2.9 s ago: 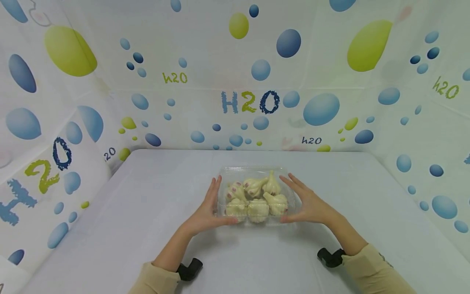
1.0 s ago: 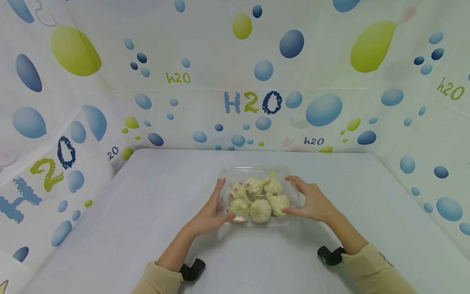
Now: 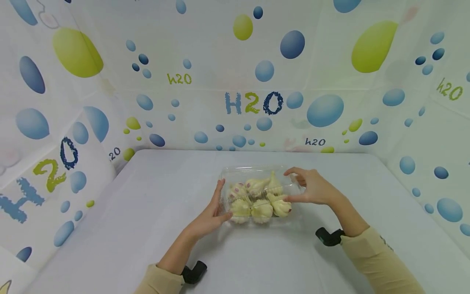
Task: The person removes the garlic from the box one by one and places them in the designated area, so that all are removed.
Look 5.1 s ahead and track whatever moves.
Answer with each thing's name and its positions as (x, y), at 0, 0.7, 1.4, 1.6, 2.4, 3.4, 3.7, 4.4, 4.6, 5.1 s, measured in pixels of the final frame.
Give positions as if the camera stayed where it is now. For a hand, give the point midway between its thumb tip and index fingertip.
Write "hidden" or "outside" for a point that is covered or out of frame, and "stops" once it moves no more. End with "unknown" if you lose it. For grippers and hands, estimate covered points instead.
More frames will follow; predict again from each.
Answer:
clear plastic clamshell box: (259, 197) (259, 197) (258, 194) (258, 190) (257, 181) (257, 190) stops
right hand: (278, 187) (277, 184) (281, 163) (282, 156) (281, 155) (279, 163) (276, 165) (265, 170) (261, 172) (250, 175)

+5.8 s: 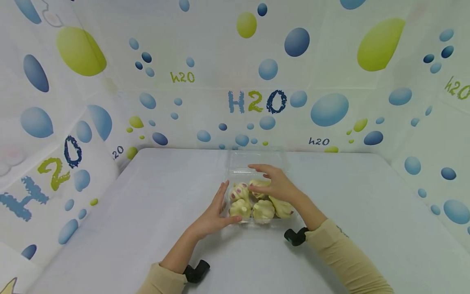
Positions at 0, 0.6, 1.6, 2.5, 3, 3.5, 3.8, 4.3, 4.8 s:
garlic bulb with purple spots: (240, 192) (240, 192) (240, 189) (240, 185) (243, 180) (255, 176) (264, 173) (283, 172) (298, 172)
right hand: (243, 178) (234, 182) (229, 187) (228, 185) (232, 178) (243, 174) (253, 171) (274, 169) (287, 169)

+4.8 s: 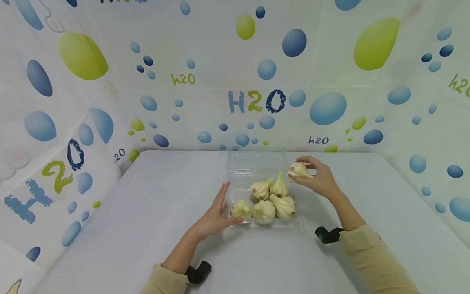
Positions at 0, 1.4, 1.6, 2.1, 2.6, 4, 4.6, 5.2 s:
garlic bulb with purple spots: (298, 171) (310, 187) (309, 190) stops
right hand: (288, 169) (299, 181) (298, 184) (298, 184) (303, 177) (288, 172) (277, 177) (267, 179)

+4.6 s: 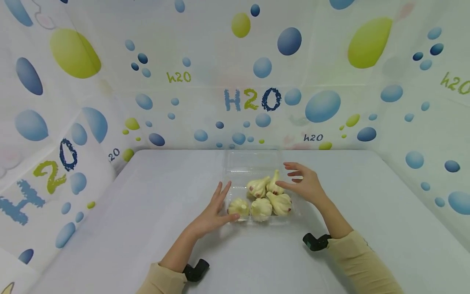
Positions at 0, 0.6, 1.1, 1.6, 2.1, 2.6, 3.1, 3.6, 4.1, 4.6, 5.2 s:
long-stemmed garlic bulb: (257, 188) (257, 188) (257, 188) (257, 188) (253, 188) (251, 187) (250, 186) (253, 178) (264, 175) (275, 170) (284, 168)
right hand: (274, 173) (264, 176) (258, 177) (248, 179) (244, 181) (243, 181) (242, 181) (247, 175) (259, 170) (270, 165) (281, 163)

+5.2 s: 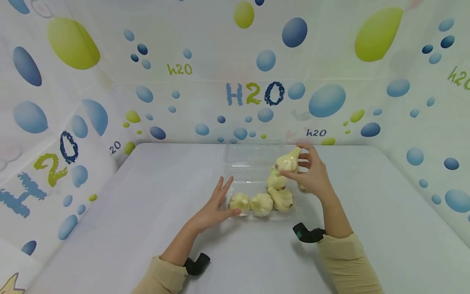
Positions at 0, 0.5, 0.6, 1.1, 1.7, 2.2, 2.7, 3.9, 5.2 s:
long-stemmed garlic bulb: (287, 163) (304, 160) (307, 160) (321, 158) (335, 159) (339, 164) (336, 169) (328, 178) (328, 180)
right hand: (283, 158) (301, 155) (304, 155) (320, 153) (334, 155) (338, 160) (335, 166) (326, 174) (334, 162)

